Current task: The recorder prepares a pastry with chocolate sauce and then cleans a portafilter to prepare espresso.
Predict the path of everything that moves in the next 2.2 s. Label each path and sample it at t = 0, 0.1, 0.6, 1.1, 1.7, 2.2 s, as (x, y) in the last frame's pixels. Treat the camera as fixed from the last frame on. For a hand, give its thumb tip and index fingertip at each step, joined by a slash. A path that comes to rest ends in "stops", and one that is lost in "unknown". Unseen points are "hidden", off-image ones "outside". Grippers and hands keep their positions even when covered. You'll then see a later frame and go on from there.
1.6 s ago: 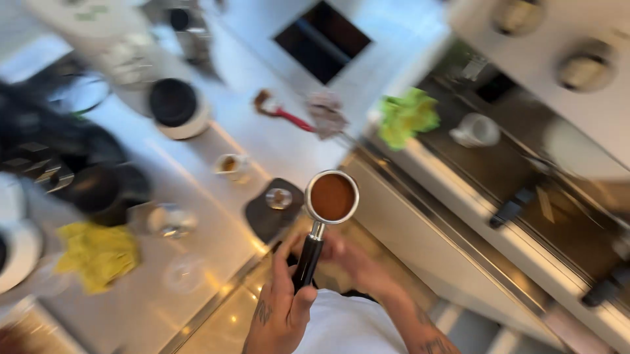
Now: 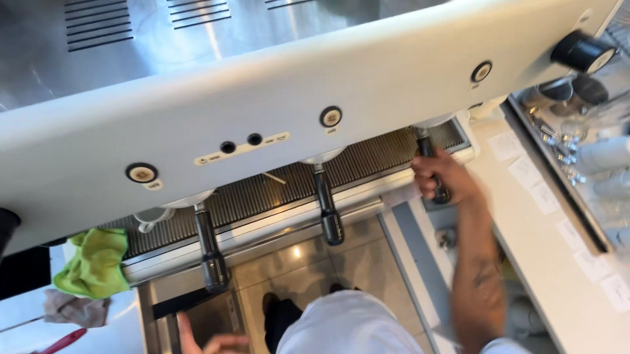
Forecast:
black-handled portafilter: (426, 149) (433, 139) (485, 150) (471, 127) (457, 148) (457, 148)
small white espresso cup: (153, 216) (153, 216) (153, 216) (187, 200) (170, 219) (427, 204)
left hand: (219, 331)/(180, 314) (212, 317)/(198, 307) (166, 223)/(154, 223) (196, 213)/(203, 212) (168, 250)/(174, 251) (392, 234)/(396, 235)
right hand: (409, 159)/(418, 160) (422, 157)/(429, 159) (485, 181)/(489, 186) (476, 158)/(483, 162) (493, 122)/(532, 93) (552, 131)/(580, 90)

